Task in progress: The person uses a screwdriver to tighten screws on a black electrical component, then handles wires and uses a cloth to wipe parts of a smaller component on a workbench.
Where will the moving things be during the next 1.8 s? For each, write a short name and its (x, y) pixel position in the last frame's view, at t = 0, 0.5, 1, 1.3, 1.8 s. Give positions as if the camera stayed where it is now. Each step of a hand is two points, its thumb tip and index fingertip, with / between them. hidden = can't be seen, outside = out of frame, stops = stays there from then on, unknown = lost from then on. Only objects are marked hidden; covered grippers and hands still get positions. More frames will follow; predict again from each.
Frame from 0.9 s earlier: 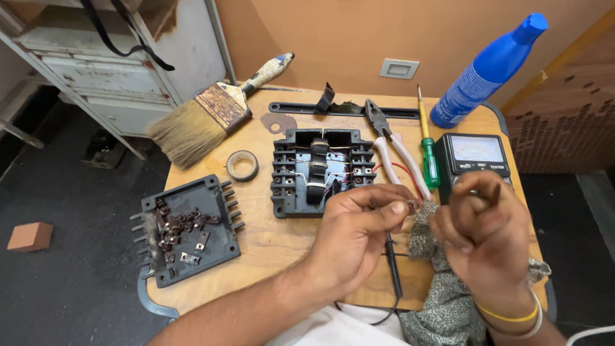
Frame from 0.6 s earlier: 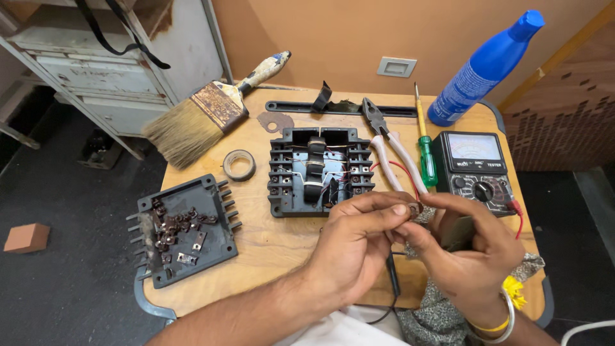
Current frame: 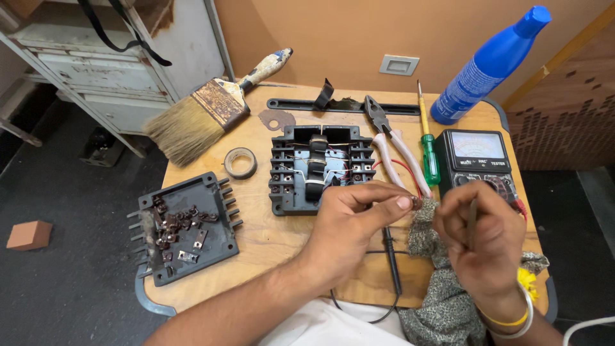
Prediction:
folded dark green sandpaper: (472, 223) (423, 204) (417, 207) (414, 206) (420, 205)
left hand: (405, 204)/(413, 201) (412, 216)/(412, 212) (404, 211)/(406, 209) stops
right hand: (469, 211)/(438, 203) (439, 194)/(431, 205) (433, 194)/(425, 209) stops

